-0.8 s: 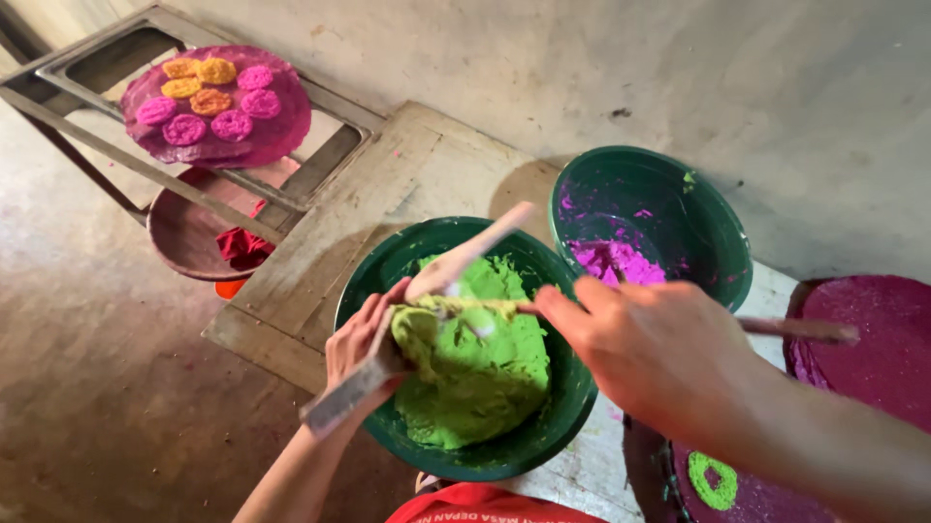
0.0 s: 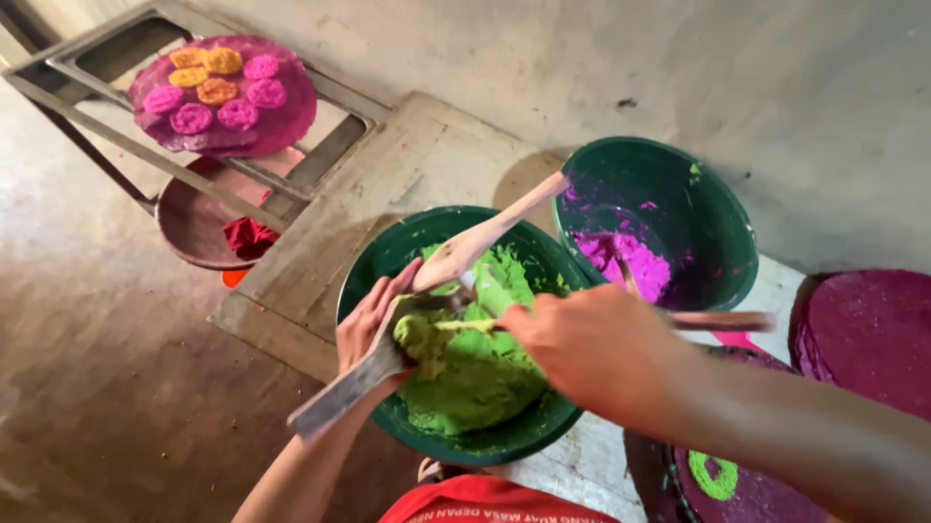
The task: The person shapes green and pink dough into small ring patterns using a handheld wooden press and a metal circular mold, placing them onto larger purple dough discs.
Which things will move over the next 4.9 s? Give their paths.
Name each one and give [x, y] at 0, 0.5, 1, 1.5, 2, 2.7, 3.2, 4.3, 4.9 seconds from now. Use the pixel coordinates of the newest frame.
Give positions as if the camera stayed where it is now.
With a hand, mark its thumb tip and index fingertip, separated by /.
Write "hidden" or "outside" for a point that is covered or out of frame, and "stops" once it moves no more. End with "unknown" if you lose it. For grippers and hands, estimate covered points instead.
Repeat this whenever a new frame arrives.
wooden dough press with brass barrel: [415, 317] [372, 297] [411, 270] [391, 252] [719, 497] outside outside outside [848, 479]
long wooden spatula for green dough: [604, 323] [500, 302] [506, 334] [508, 375] [541, 394] stops
round dark-rimmed tray with purple disc: [756, 458] [756, 458] [756, 458] [756, 458] [756, 458] [756, 458] [722, 451] [855, 459] [855, 459]
left hand: [432, 335]/[419, 263] [402, 291]/[379, 252] [428, 296]/[413, 257] [422, 293]/[423, 273] [655, 507]/[659, 481] outside [659, 407]/[645, 376] [822, 416]/[880, 409] [754, 367]/[771, 374]
right hand: [545, 345]/[528, 329] [544, 336]/[509, 294] [506, 341]/[491, 310] [521, 380]/[511, 343] outside/[899, 453] outside outside outside outside

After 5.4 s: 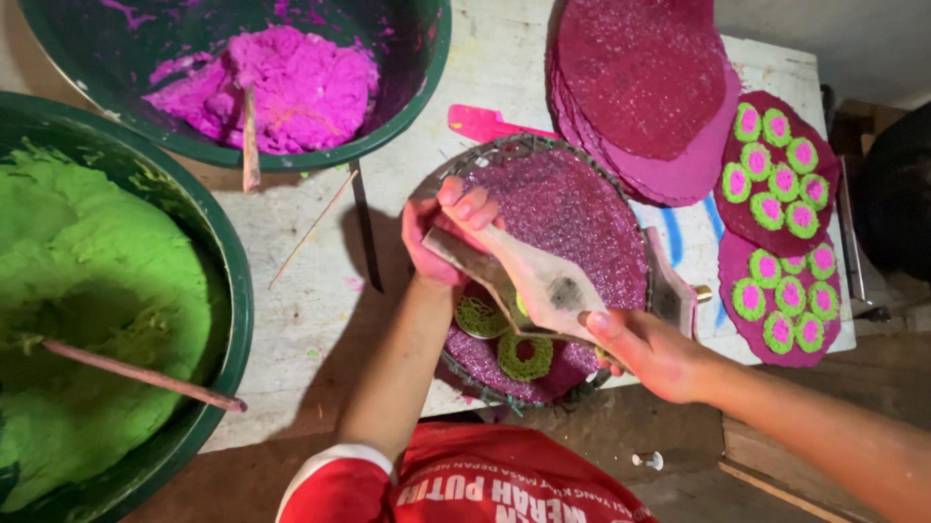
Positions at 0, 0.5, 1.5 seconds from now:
wooden dough press with brass barrel: [538, 291] [506, 284] [669, 314]
metal ring mold: [480, 311] [481, 286] [484, 236]
left hand: [417, 197]/[441, 205] [396, 184]/[418, 195] [486, 273]/[484, 184]
right hand: [593, 315]/[588, 347] [565, 312]/[567, 352] [744, 386]/[625, 357]

